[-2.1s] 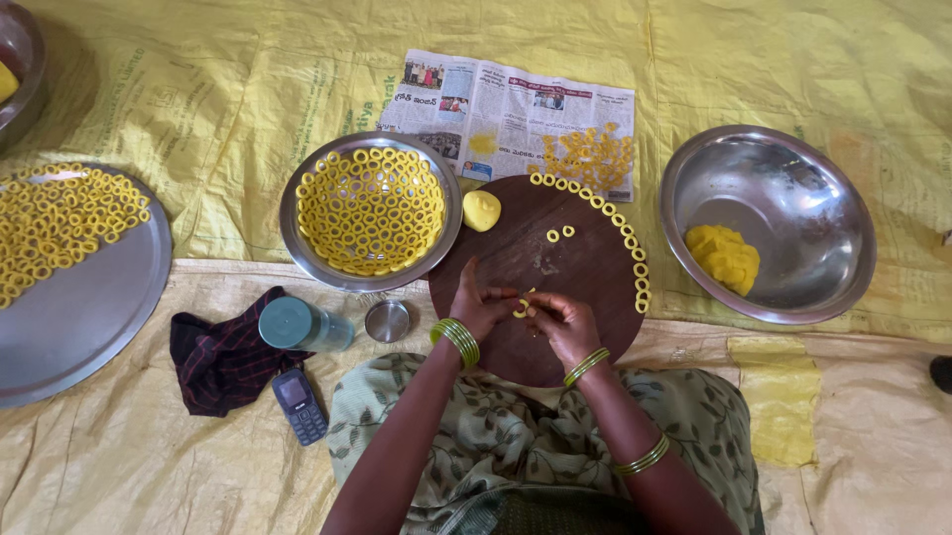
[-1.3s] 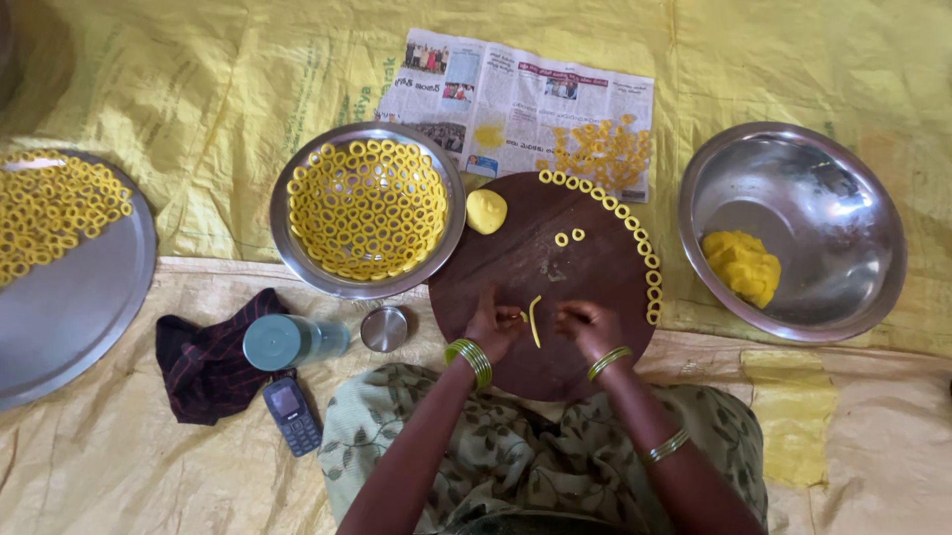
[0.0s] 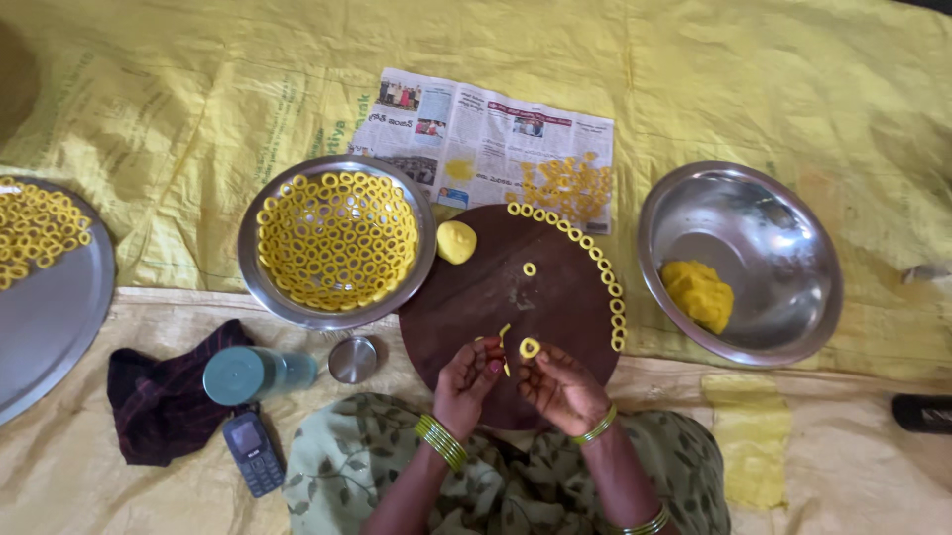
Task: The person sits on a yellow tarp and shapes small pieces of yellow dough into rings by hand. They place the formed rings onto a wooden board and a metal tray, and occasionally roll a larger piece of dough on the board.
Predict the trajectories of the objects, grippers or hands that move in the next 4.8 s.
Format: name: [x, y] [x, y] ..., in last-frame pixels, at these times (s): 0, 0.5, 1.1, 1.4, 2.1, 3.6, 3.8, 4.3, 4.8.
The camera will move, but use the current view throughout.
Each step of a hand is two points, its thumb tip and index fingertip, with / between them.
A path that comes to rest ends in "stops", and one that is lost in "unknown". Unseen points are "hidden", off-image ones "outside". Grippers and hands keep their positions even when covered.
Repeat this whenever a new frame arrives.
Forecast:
yellow dough ring: [530, 348] [515, 380] [523, 401] [521, 409] [524, 396] stops
left hand: [496, 366]/[497, 342] [504, 375]/[511, 373] [516, 391]/[515, 392] [518, 394]/[515, 391] [512, 389]/[522, 385] [506, 385]/[514, 379] [514, 386]/[514, 377] [510, 386]/[523, 385] [515, 386]/[522, 383]
right hand: [544, 357]/[535, 350] [537, 385]/[529, 363] [526, 401]/[518, 381] [530, 404]/[520, 387] [532, 402]/[529, 371] [534, 397]/[527, 377] [535, 393]/[528, 375] [541, 393]/[529, 374] [533, 396]/[526, 376]

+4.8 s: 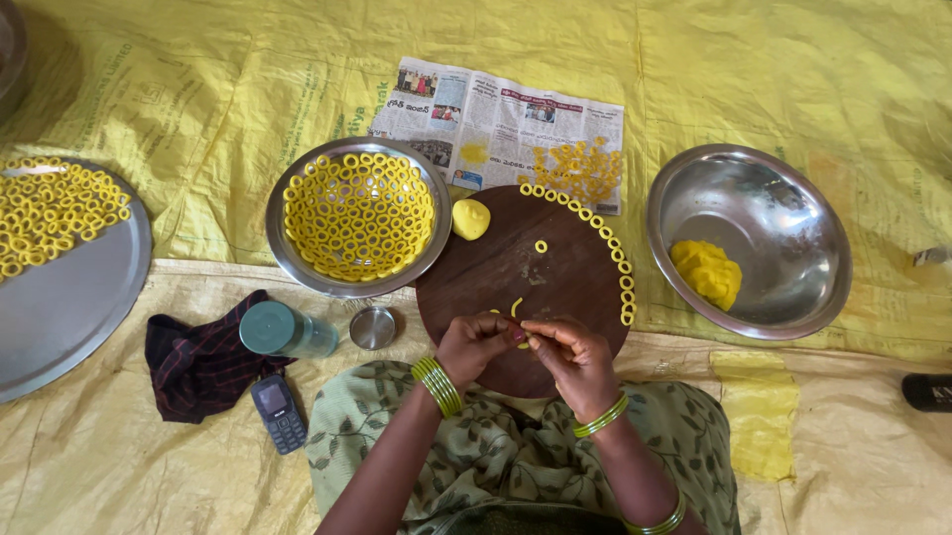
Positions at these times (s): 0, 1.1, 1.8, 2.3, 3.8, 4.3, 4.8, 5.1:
yellow dough ring: [524, 340] [525, 342] [521, 343] [520, 342] [558, 257] stops
yellow dough ring: [494, 312] [494, 312] [494, 312] [494, 312] [494, 312] [494, 312] [494, 312] [509, 299]
left hand: [517, 335]/[523, 334] [518, 331]/[527, 332] [510, 337]/[516, 323] [512, 343]/[510, 311] [481, 389]/[476, 361] [475, 371]/[474, 344] [489, 401]/[493, 370] [489, 377]/[492, 351]
right hand: [533, 342]/[527, 325] [534, 344]/[528, 327] [540, 342]/[540, 315] [534, 336]/[528, 325] [559, 252]/[563, 246] [563, 330]/[558, 310] [503, 314]/[490, 303] [520, 297]/[518, 292]

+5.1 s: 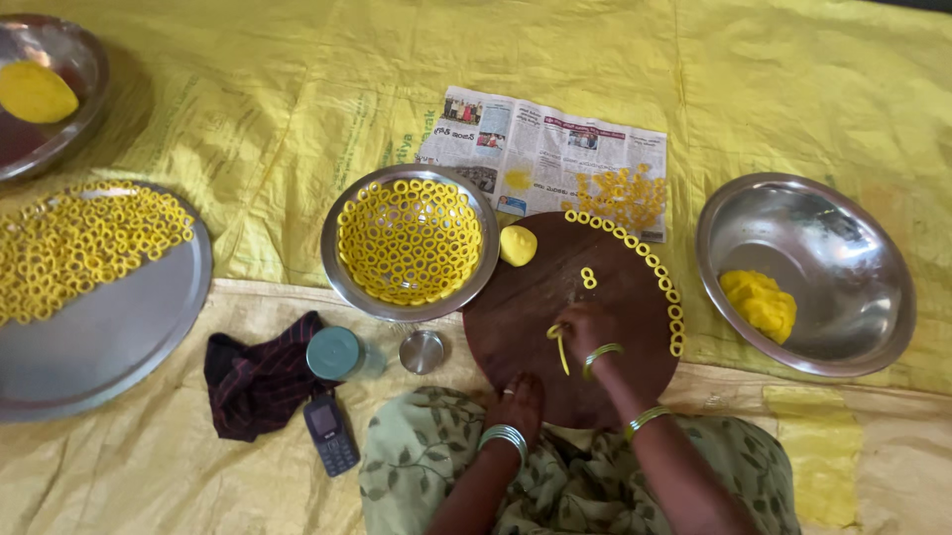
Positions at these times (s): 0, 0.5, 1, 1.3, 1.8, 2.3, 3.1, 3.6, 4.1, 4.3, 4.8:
yellow dough strip: [562, 354] [562, 354] [562, 354] [580, 340] [601, 367] [612, 369] [580, 345] [634, 377] [645, 367] [646, 361] [650, 371]
yellow dough ring: [553, 331] [607, 289] stops
left hand: [535, 411]/[536, 384] [548, 422]/[547, 392] [543, 422]/[545, 384] [544, 427]/[548, 394] [576, 439]/[574, 419] [583, 368]/[597, 365] [536, 401]/[540, 394] [584, 363]/[593, 366] [598, 353]/[610, 347] [594, 348]/[603, 339] [598, 358]/[605, 347]
right hand: [564, 329]/[562, 324] [611, 286]/[615, 283] [606, 356]/[599, 337] [562, 342]/[575, 341] [602, 358]/[598, 357] [613, 412]/[604, 406] [571, 352]/[574, 348] [631, 382]/[626, 371] [631, 359]/[627, 344] [637, 366]/[640, 342] [643, 364]/[637, 350]

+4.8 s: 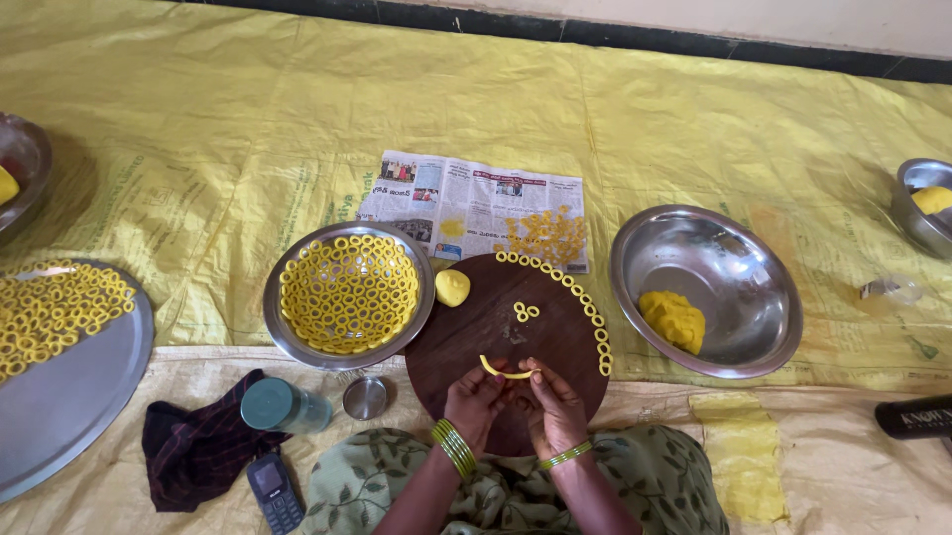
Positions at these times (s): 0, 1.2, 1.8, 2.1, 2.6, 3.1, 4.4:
yellow dough strip: [504, 373] [510, 370] [506, 369] [508, 370] [502, 383] [493, 391] hidden
left hand: [498, 376]/[505, 365] [499, 369]/[491, 341] [496, 367]/[488, 341] [497, 374]/[482, 320] [490, 387]/[475, 316] [486, 386]/[472, 316] [490, 380]/[466, 340]
right hand: [537, 377]/[533, 364] [522, 380]/[518, 367] [514, 376]/[513, 365] [512, 377]/[513, 368] [522, 384]/[509, 359] [530, 399]/[509, 388] [505, 382]/[501, 369]

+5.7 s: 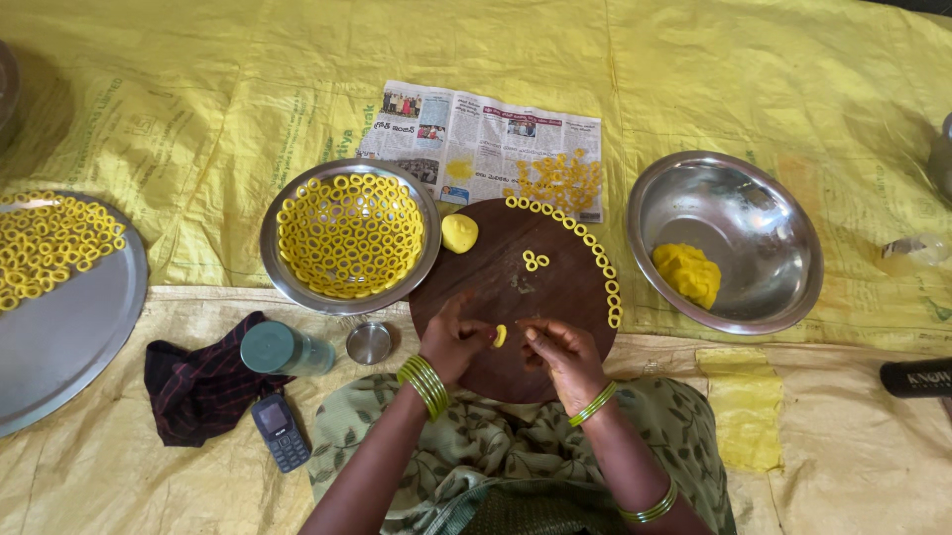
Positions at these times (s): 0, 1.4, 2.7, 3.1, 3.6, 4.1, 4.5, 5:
yellow dough ring: [500, 336] [521, 332] [556, 287] stops
left hand: [493, 332]/[474, 290] [508, 339]/[507, 308] [482, 371]/[476, 344] [485, 370]/[483, 342] [493, 365]/[495, 340] [491, 358]/[495, 341] [486, 342]/[496, 340] [484, 336]/[498, 335]
right hand: [532, 334]/[520, 325] [537, 333]/[527, 323] [560, 327]/[524, 321] [557, 326]/[518, 307] [573, 326]/[531, 305] [516, 358]/[530, 307] [497, 373]/[512, 321] [494, 386]/[503, 330]

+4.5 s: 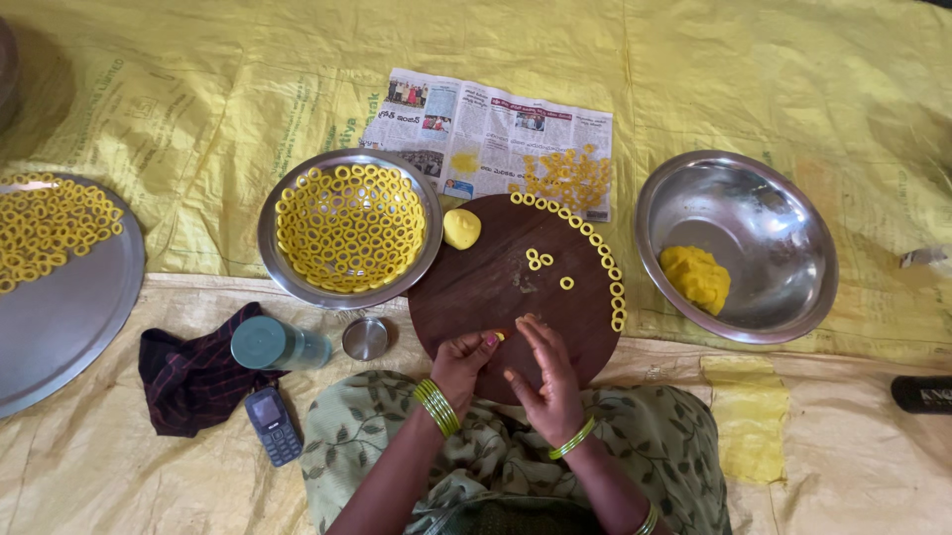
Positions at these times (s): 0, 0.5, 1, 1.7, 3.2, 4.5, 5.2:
yellow dough strip: [498, 336] [504, 333] [503, 334] [502, 334] [553, 349] [556, 359] [542, 348]
left hand: [494, 337]/[504, 336] [493, 331]/[507, 331] [492, 338]/[493, 326] [500, 337]/[503, 324] [517, 367]/[509, 332] [489, 318]/[484, 290] [490, 334]/[485, 289]
right hand: [506, 370]/[522, 318] [502, 383]/[513, 328] [502, 380]/[515, 326] [508, 383]/[519, 326] [555, 355]/[554, 334] [556, 360]/[552, 348] [547, 350]/[541, 342]

